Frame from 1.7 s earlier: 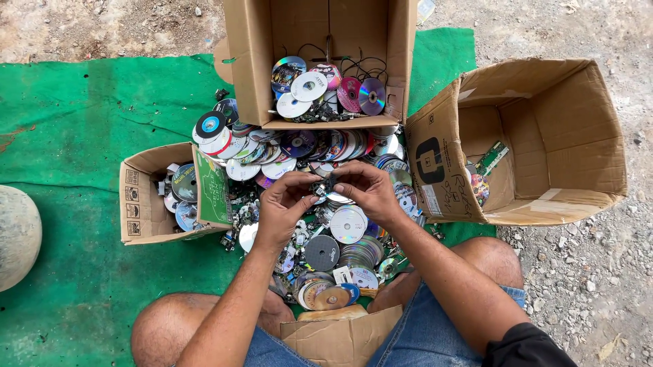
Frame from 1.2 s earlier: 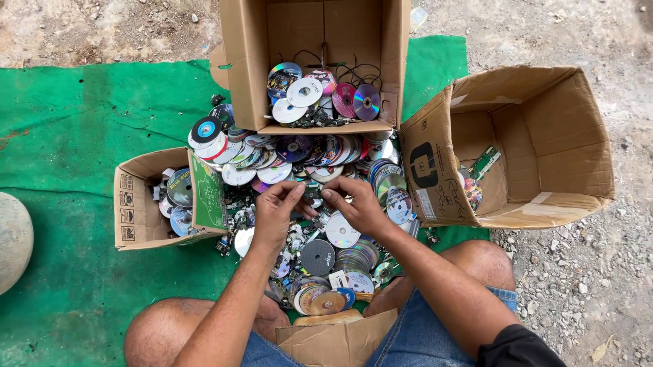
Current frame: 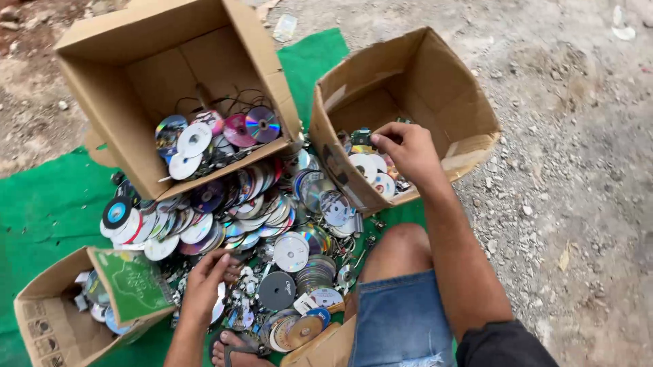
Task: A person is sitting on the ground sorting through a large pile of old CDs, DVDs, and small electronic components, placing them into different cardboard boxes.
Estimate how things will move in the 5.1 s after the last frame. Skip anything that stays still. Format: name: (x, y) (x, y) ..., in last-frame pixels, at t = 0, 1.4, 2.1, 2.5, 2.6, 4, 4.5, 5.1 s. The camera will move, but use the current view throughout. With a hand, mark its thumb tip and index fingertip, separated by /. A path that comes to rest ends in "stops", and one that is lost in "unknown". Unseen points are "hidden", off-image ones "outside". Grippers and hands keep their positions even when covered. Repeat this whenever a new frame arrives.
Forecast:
black box-shaped electronic device: hidden hidden hidden (212, 284) (208, 292) outside outside outside
left hand: (225, 258)/(233, 252) (133, 266)/(144, 258) (97, 279)/(109, 272) (110, 272)/(121, 266) (120, 267)/(131, 261) (200, 268)/(191, 255) (198, 268)/(190, 254) (193, 258)/(189, 241)
right hand: (374, 139)/(374, 142) (247, 236)/(245, 231) (248, 249)/(253, 250) (253, 254)/(268, 251) (260, 264)/(275, 259) (200, 273)/(195, 251) (197, 273)/(190, 257) (203, 269)/(190, 220)

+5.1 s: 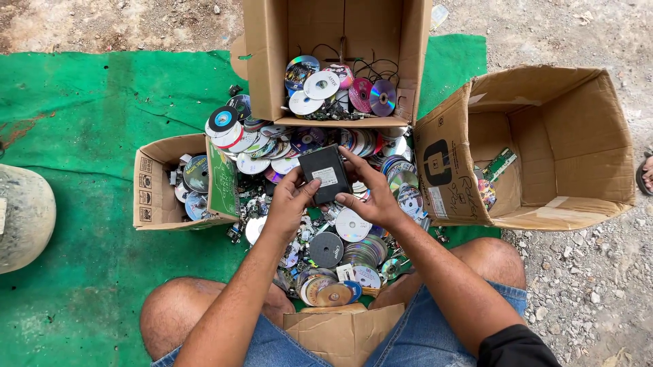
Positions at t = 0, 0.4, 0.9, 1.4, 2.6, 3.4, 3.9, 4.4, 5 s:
black box-shaped electronic device: (324, 173) (320, 172) (311, 178) (324, 171) (344, 159) (343, 92) stops
blue and gray printed disc: (289, 254) (289, 254) (289, 254) (289, 254) (289, 254) (289, 254) (289, 254) (309, 222) (339, 176)
left hand: (318, 181)/(318, 165) (329, 191)/(298, 155) (294, 172)/(321, 160) (320, 189)/(324, 172) (290, 171)/(285, 164) (240, 154)/(247, 150) (247, 154)/(254, 152) (242, 151)/(251, 151) (328, 190)/(328, 183)
right hand: (334, 193)/(343, 146) (324, 205)/(332, 162) (320, 204)/(333, 165) (358, 173)/(348, 152) (359, 166)/(363, 154) (341, 118)/(348, 105) (293, 267)/(277, 259) (302, 256)/(300, 256) (351, 183)/(353, 159)

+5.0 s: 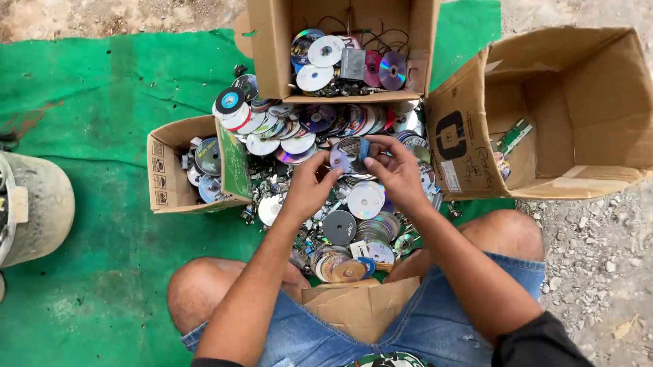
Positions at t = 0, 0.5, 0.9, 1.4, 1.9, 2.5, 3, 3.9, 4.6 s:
blue and gray printed disc: (351, 156) (338, 163) (342, 161) (342, 161) (344, 168) (352, 152) (379, 119) (459, 154) (476, 155)
left hand: (342, 168)/(342, 161) (336, 164)/(336, 167) (335, 163)/(337, 165) (334, 163)/(337, 164) (335, 159)/(331, 143) (331, 154)/(339, 158) (331, 159)/(332, 155) (341, 184)/(343, 184) (305, 155)/(308, 148)
right hand: (365, 160)/(367, 136) (357, 165)/(356, 137) (354, 167)/(353, 137) (352, 167)/(352, 136) (361, 160)/(351, 170) (356, 155)/(356, 141) (390, 129)/(397, 105) (478, 163)/(473, 151) (480, 132)/(488, 124)

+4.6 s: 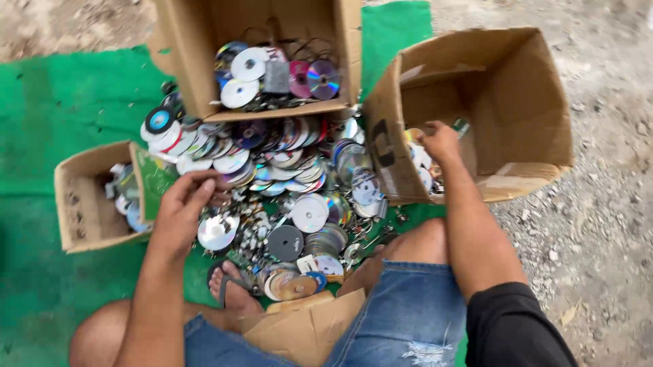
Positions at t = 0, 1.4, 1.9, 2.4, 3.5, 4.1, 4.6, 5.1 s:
black disc with white lettering: (285, 243) (256, 196) (248, 182) (249, 179) (246, 179) (237, 177) (237, 166) (235, 164)
left hand: (211, 182)/(218, 172) (194, 185)/(187, 178) (234, 196)/(236, 182) (234, 195)/(236, 176) (233, 193)/(233, 168) (223, 186)/(226, 161) (227, 183)/(206, 147) (229, 181)/(215, 153)
right hand: (418, 134)/(426, 125) (267, 188)/(272, 178) (284, 178)/(280, 169) (282, 174)/(280, 169) (278, 176)/(275, 170) (274, 168)/(271, 166) (268, 175)/(259, 169) (265, 173)/(257, 165)

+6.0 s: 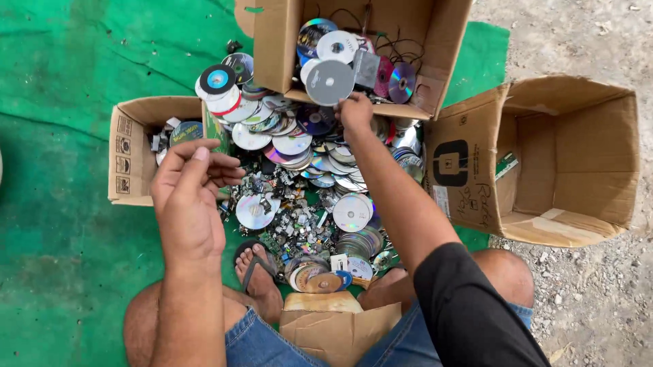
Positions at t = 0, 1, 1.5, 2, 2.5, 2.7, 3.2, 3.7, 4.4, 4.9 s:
black disc with white lettering: (330, 83) (312, 56) stops
rounded circuit board with silver components: hidden hidden (363, 172) (350, 171) (350, 171) (351, 171) (355, 167) (355, 164) (350, 160) (175, 142)
left hand: (202, 151)/(212, 143) (279, 157)/(284, 156) (345, 185)/(347, 163) (337, 169)/(338, 165) (336, 166)/(338, 164) (335, 167)/(338, 163) (334, 159)/(348, 151) (338, 168)/(338, 148) (334, 167)/(332, 147) (181, 148)/(167, 135)
right hand: (340, 100)/(343, 97) (305, 235)/(310, 215) (373, 190)/(378, 156) (360, 185)/(368, 154) (355, 187)/(368, 157) (355, 187)/(370, 157) (366, 178)/(378, 152) (371, 179)/(372, 167) (366, 183)/(369, 160) (336, 196)/(329, 190)

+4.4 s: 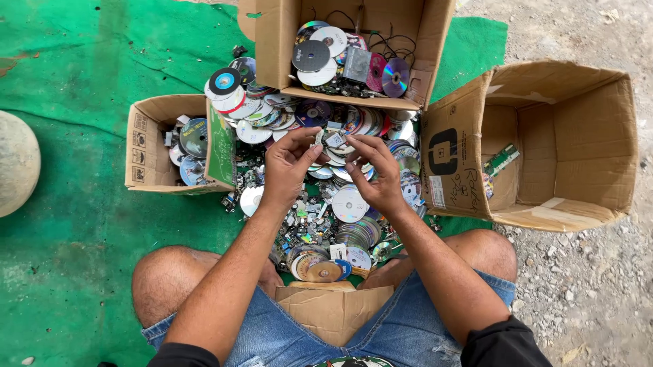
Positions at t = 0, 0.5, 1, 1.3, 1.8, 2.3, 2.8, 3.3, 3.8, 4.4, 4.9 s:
rounded circuit board with silver components: (335, 141) (184, 130) (190, 163) (194, 157) hidden hidden hidden hidden hidden hidden hidden
small stack of white discs: (349, 204) (349, 204) (349, 204) (349, 204) (349, 204) (349, 204) (349, 214) (351, 210) (378, 166) (359, 142) (355, 133)
left hand: (322, 148)/(319, 130) (190, 135)/(178, 124) (190, 171)/(179, 167) (193, 162)/(185, 158) (187, 124)/(169, 118) (327, 174)/(334, 171) (343, 177)/(345, 173) (358, 175)/(360, 165) (355, 163)/(356, 147) (335, 142)/(336, 122) (332, 139)/(333, 123)
right hand: (349, 161)/(350, 138) (328, 178)/(320, 172) (338, 185)/(330, 181) (340, 186)/(333, 182) (331, 198)/(323, 188) (357, 225)/(349, 213) (352, 229)/(349, 199) (344, 237)/(335, 209) (360, 191)/(392, 130) (386, 142)/(390, 124) (380, 134)/(384, 123)

